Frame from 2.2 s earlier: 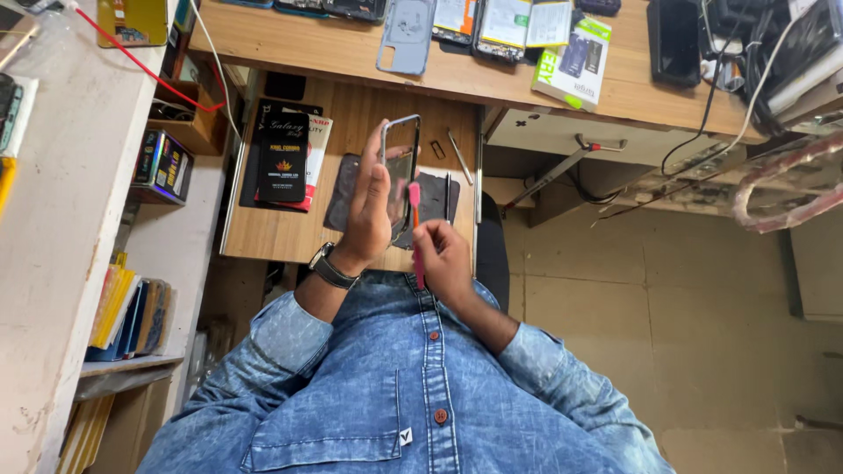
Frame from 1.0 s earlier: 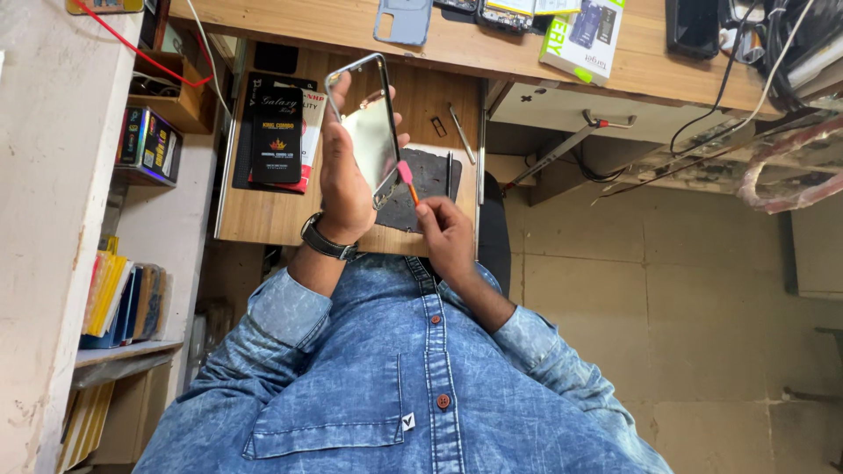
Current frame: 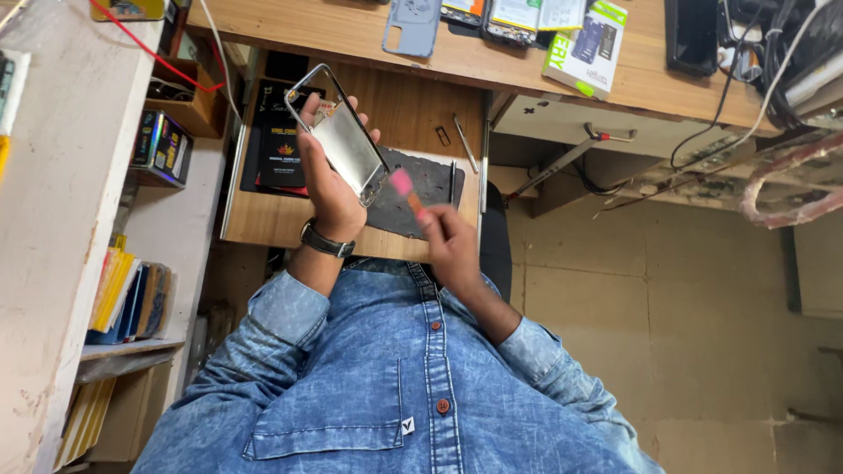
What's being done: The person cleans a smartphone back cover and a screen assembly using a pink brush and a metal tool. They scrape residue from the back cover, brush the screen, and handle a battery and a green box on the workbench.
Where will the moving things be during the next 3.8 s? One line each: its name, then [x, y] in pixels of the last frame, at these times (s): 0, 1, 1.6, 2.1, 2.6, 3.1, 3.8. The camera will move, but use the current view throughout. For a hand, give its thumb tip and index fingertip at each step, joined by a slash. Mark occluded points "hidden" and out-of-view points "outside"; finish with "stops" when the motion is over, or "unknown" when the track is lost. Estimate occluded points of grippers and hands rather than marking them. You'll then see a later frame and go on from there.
phone back cover frame with silver plate: [339, 137] [449, 34] [436, 15] stops
pink brush: [415, 204] [441, 215] stops
left hand: [301, 136]/[318, 96] [365, 153]/[362, 141] [352, 140]/[386, 155] [392, 144]/[407, 99] [387, 148]/[394, 150] [387, 170]/[387, 167] [386, 173]/[386, 174]
right hand: [422, 222]/[421, 217] [455, 83]/[453, 74] [439, 143]/[414, 114] [432, 211]/[409, 124] [459, 145]/[465, 147] [460, 147]/[462, 146] [459, 144]/[461, 140]

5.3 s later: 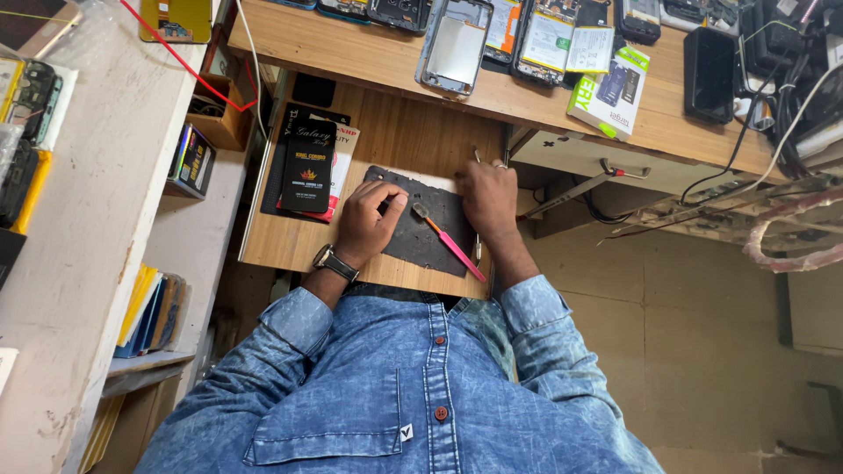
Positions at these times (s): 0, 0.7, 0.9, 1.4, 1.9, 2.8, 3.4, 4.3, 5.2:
pink brush: [448, 241] [448, 241] [436, 224] [457, 220] [485, 205] [496, 155] [513, 176] stops
phone screen with black front and green back: [308, 166] [311, 148] [308, 148] [314, 153] [322, 154] hidden hidden hidden hidden
opened phone chassis: hidden hidden hidden hidden [320, 195] [410, 209] [431, 226] [439, 222] [399, 190]
white battery with yellow edges: hidden hidden hidden hidden hidden [408, 223] [429, 241] [439, 238] [491, 80]
thin black and silver tool: [478, 248] [478, 248] [478, 248] [478, 248] [491, 199] [504, 148] [509, 161] stops
left hand: [403, 196]/[401, 198] [352, 180]/[311, 145] [332, 182]/[282, 150] [328, 175]/[285, 147] [329, 161]/[312, 139] [383, 184]/[444, 204] [407, 201]/[454, 221] [430, 211]/[461, 195] [363, 168]/[420, 165]
right hand: [469, 177]/[464, 172] [461, 108]/[466, 102] [439, 210]/[445, 198] [458, 235]/[460, 228] [482, 232]/[486, 218] [480, 182]/[488, 170] [457, 216]/[468, 207] [455, 223]/[474, 201] [498, 85]/[491, 85]

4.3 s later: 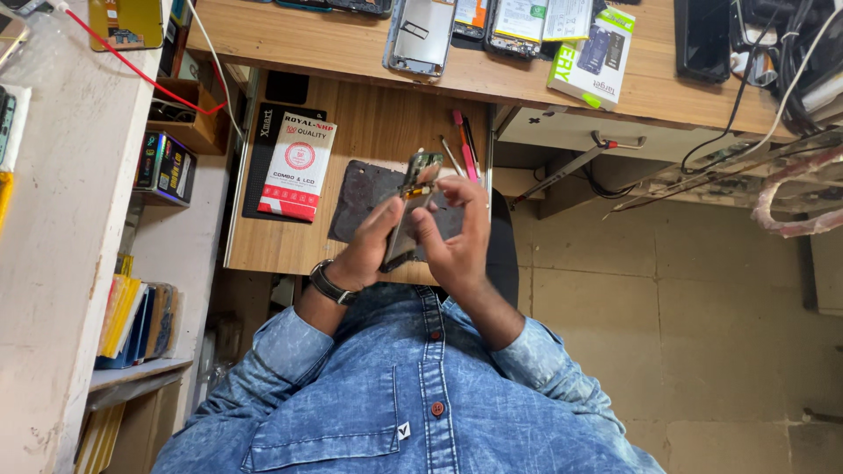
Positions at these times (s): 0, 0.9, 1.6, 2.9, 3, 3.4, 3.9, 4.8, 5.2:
phone screen with black front and green back: hidden hidden hidden hidden hidden hidden [362, 168] [362, 198] [294, 168]
opened phone chassis: [410, 211] [367, 182] [379, 181] [398, 202] [400, 201] [366, 162] [387, 167] [484, 133] [472, 155]
white battery with yellow edges: [408, 226] [451, 62] [420, 26] stops
left hand: [397, 200]/[431, 182] [326, 163]/[386, 155] [337, 163]/[396, 157] [377, 183]/[419, 195] [373, 179]/[416, 189] [330, 164]/[383, 146] [369, 174]/[392, 158] [344, 189]/[376, 171] [310, 177]/[274, 143]
right hand: [424, 210]/[441, 186] [459, 66]/[453, 67] [437, 49]/[446, 22] [407, 179]/[408, 152] [409, 184]/[408, 165] [373, 241]/[389, 209] [399, 231]/[407, 203] [482, 203]/[492, 170] [475, 212]/[482, 190]

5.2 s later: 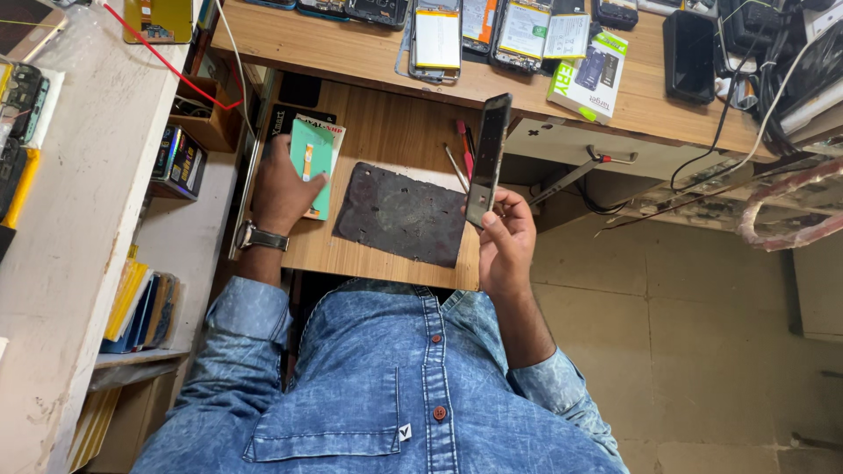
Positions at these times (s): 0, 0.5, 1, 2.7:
phone screen with black front and green back: [311, 166] [315, 160] [311, 134] outside
opened phone chassis: [489, 161] [473, 172] [465, 177] [449, 157]
red and white LCD box: [331, 142] [329, 144] [325, 134] outside
left hand: [326, 175]/[294, 141] [334, 181]/[287, 150] [311, 162]/[288, 140] outside
right hand: [490, 216]/[497, 195] [476, 225]/[481, 206] [471, 230]/[475, 211] [462, 217]/[462, 189]

